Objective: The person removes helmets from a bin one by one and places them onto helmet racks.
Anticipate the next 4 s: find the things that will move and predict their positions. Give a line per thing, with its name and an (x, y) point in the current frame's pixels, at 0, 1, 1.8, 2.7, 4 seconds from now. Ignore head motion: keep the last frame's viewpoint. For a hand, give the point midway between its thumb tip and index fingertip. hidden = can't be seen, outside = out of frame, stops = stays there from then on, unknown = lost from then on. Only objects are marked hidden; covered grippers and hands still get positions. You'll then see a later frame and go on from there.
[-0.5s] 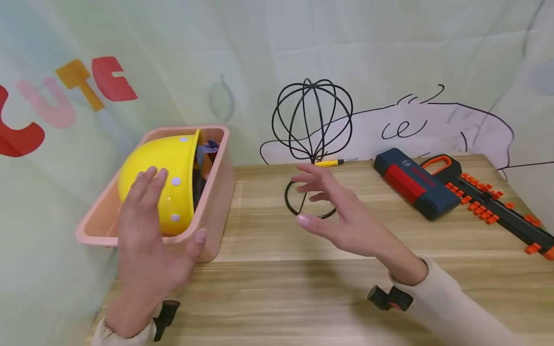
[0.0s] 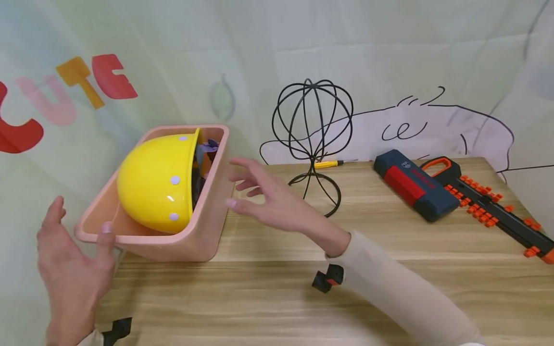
yellow hard hat: (162, 183) (159, 182) (153, 179) (146, 142) (248, 83)
left hand: (79, 210) (85, 218) stops
right hand: (219, 181) (168, 177) (172, 169) (204, 142) (316, 95)

